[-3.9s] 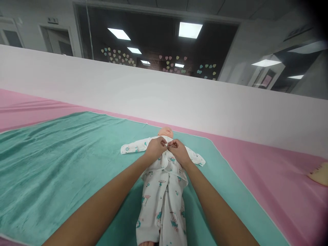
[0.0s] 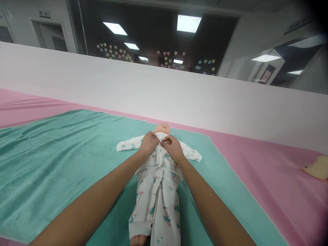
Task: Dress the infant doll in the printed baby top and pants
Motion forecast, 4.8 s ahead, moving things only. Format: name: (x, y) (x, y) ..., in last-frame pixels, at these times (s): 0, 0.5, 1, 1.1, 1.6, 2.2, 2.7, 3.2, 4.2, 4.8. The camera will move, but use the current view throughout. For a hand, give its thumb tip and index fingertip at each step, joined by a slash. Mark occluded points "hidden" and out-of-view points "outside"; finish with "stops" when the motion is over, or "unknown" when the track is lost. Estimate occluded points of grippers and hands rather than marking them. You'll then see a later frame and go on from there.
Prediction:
left hand: (159, 142)/(157, 138) (160, 142)/(155, 139) (160, 143)/(155, 139) (159, 143)/(155, 139) (157, 139)/(159, 136) (160, 137)/(157, 141) (161, 141)/(161, 142) (161, 140)/(161, 141) (164, 136)/(161, 138) (163, 137)/(162, 139)

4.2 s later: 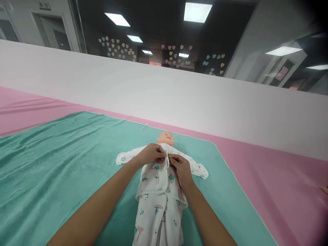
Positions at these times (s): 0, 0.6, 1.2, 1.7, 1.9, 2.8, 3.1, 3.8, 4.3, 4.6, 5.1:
left hand: (168, 155)/(164, 157) (166, 156)/(165, 157) (160, 159)/(163, 158) (163, 157)/(163, 155) (162, 154)/(163, 155) (164, 156)/(162, 155) (163, 157)/(166, 158) (165, 155)/(164, 158) (164, 156)/(163, 157) (165, 157)/(164, 158) (164, 153)/(163, 158)

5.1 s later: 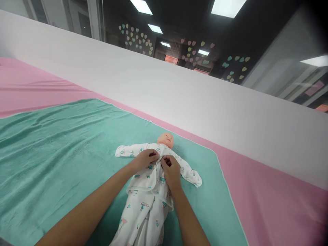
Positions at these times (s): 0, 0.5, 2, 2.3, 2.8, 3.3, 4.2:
left hand: (160, 156)/(159, 159) (158, 156)/(159, 159) (152, 171)/(153, 169) (153, 173)/(152, 175) (155, 174)/(157, 174) stops
right hand: (164, 159)/(163, 160) (164, 158)/(163, 161) (153, 177)/(156, 176) (157, 177)/(158, 181) (159, 178)/(159, 176) (159, 178)/(159, 178) (163, 178)/(163, 175)

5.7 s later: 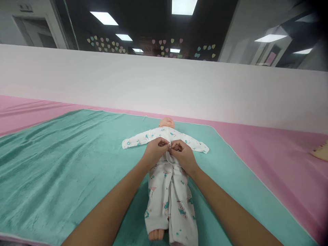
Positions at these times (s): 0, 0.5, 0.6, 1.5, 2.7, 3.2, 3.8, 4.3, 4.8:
left hand: (170, 145)/(170, 145) (164, 148)/(167, 143) (164, 148)/(166, 143) (168, 146)/(170, 146) (165, 146)/(171, 143) (165, 146)/(170, 146) (155, 141)/(157, 135) (123, 140)/(122, 139) (121, 140)/(122, 138)
right hand: (171, 148)/(173, 148) (170, 150)/(171, 147) (169, 149)/(170, 147) (172, 147)/(171, 147) (172, 146)/(171, 147) (171, 149)/(171, 148) (180, 143)/(178, 143) (209, 146)/(211, 151) (212, 145)/(214, 148)

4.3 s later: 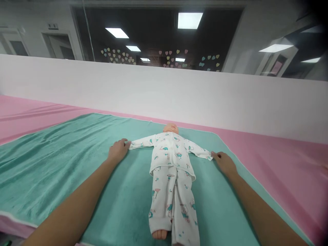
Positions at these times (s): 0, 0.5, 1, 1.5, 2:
white printed baby pants: (173, 201) (173, 201) (173, 201) (173, 198) (166, 195)
left hand: (130, 143)/(128, 142) (128, 143)/(129, 141) (161, 169)/(161, 169) (161, 236)/(158, 216) (146, 235)/(155, 226)
right hand: (212, 153)/(215, 158) (216, 152)/(218, 155) (188, 174)/(190, 178) (188, 211)/(187, 205) (161, 242)/outside

